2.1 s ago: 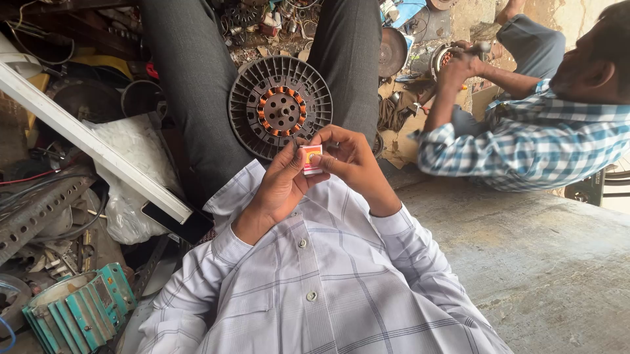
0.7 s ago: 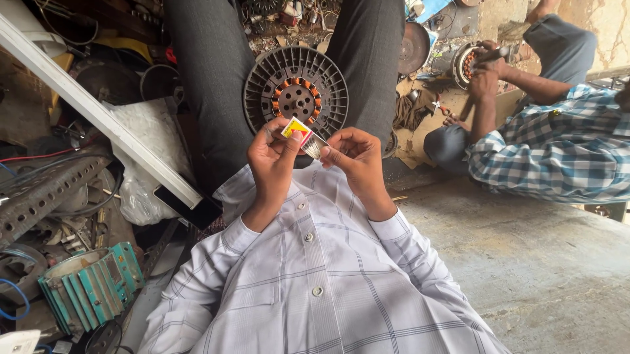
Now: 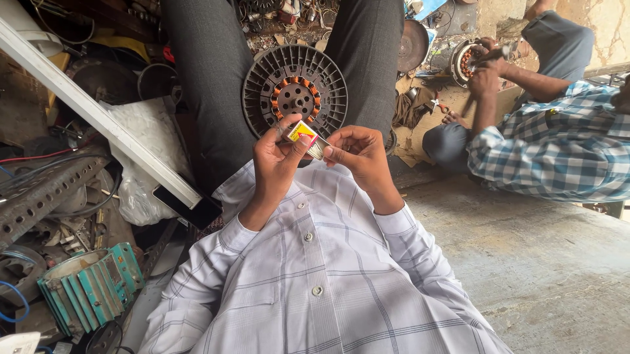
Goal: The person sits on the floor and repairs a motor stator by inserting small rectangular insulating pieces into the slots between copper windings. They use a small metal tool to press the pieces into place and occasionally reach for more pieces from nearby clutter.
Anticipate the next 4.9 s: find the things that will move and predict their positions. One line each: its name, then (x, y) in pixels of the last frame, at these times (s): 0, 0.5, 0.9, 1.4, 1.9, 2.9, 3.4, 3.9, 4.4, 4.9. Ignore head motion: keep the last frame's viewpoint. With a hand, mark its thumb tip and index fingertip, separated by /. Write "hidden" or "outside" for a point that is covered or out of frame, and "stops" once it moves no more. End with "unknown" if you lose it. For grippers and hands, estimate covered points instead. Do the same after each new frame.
yellow and red matchbox: (303, 135) (305, 137) (300, 137) (278, 131) (292, 134) (310, 138) (303, 150) (301, 158) (251, 122) (251, 126)
matchstick: hidden hidden hidden (302, 138) (298, 146) (322, 152) (317, 159) (325, 135) (331, 118) (319, 114)
left hand: (307, 139)/(303, 116) (310, 143)/(301, 120) (304, 142)/(297, 120) (282, 135)/(274, 115) (294, 145)/(291, 116) (318, 157)/(305, 133) (303, 167)/(304, 145) (304, 175)/(301, 153) (260, 134)/(248, 117) (267, 146)/(262, 114)
right hand: (328, 150)/(328, 143) (318, 149)/(320, 140) (313, 142)/(319, 138) (309, 143)/(313, 138) (304, 147)/(305, 144) (331, 151)/(329, 143) (331, 164)/(323, 156) (329, 169)/(314, 166) (339, 125)/(350, 116) (325, 119)/(342, 116)

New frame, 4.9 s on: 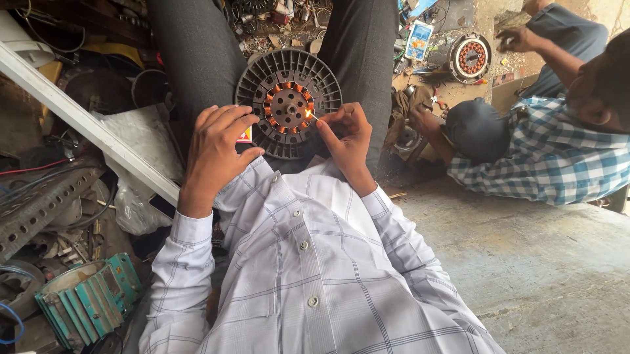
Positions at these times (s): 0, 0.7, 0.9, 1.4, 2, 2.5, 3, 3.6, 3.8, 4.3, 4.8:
left hand: (263, 152)/(256, 120) (263, 139)/(256, 122) (263, 137)/(257, 123) (270, 141)/(261, 132) stops

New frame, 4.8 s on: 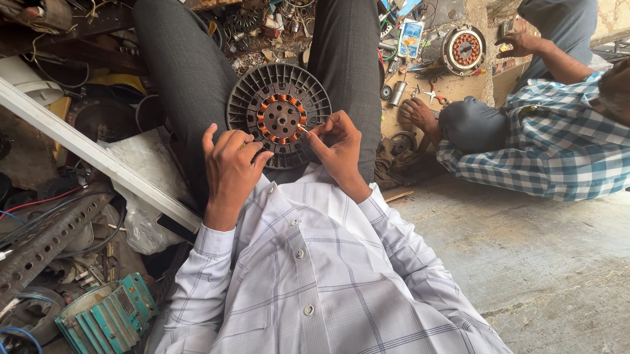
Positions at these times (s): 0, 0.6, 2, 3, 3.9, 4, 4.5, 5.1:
matchstick: (303, 129) (304, 129) (305, 126) (292, 138) stops
left hand: (270, 156)/(260, 148) (270, 156)/(260, 149) (274, 155)/(265, 151) (285, 156)/(272, 154) (237, 143)/(235, 140) (232, 142)/(233, 138) (227, 140)/(228, 138) (226, 140)/(228, 138)
right hand: (310, 133)/(328, 131) (309, 132)/(328, 133) (310, 129)/(328, 128) (299, 142)/(318, 141) stops

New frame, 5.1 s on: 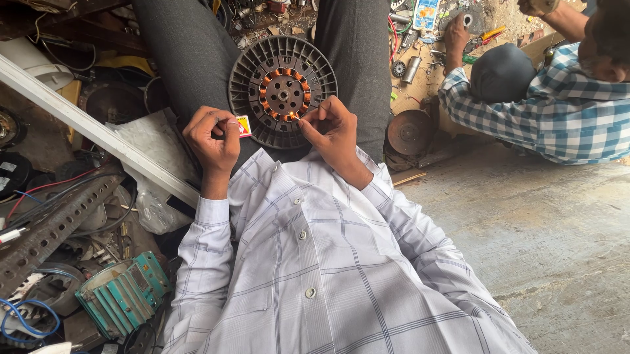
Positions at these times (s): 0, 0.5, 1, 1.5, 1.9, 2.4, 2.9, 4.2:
yellow and red matchbox: (241, 126) (241, 126) (241, 126) (242, 127) (238, 125) (237, 118) outside hidden
long white tube light batten: (87, 126) (87, 126) (87, 126) (87, 126) (87, 126) (87, 126) (87, 126) outside
left hand: (231, 121)/(233, 119) (231, 121)/(232, 120) (231, 122)/(232, 120) (255, 149)/(246, 113) (250, 136)/(240, 109) (253, 127)/(235, 110) outside (114, 117)/(53, 118)
right hand: (302, 120)/(323, 119) (303, 119)/(323, 119) (302, 121)/(322, 121) (304, 120)/(324, 121) (314, 121)/(333, 116) outside outside outside

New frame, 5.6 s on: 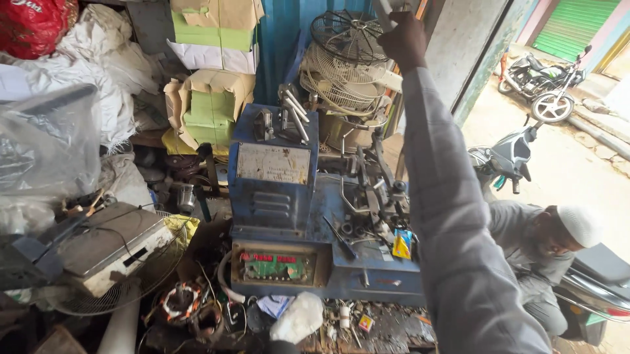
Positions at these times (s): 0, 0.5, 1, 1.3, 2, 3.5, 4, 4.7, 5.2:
long white tube light batten: (384, 12) (368, 24) (351, 36) (219, 187) outside hidden outside stops

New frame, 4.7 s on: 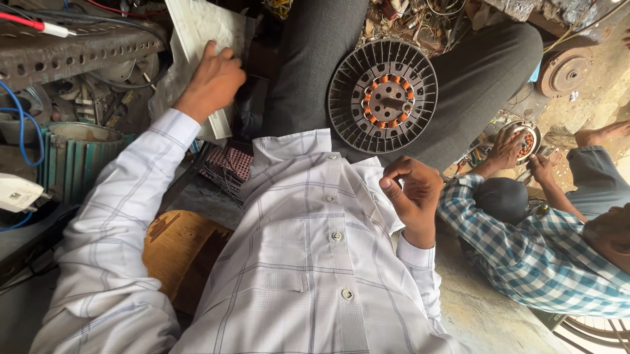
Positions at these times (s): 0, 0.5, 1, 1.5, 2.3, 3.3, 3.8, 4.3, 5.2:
left hand: (229, 84)/(233, 82) (305, 76)/(299, 72) (397, 121)/(398, 103) (361, 115)/(362, 102) (365, 126)/(360, 117) (352, 126)/(355, 118) (349, 122)/(348, 115) (349, 122)/(351, 116) (356, 117)/(360, 97)
right hand: (380, 180)/(386, 180) (411, 146)/(416, 136) (408, 128)/(413, 124) (392, 128)/(412, 112) (403, 145)/(405, 141) (364, 130)/(371, 120) (363, 128)/(367, 118) (361, 131)/(366, 117) (392, 150)/(398, 139)

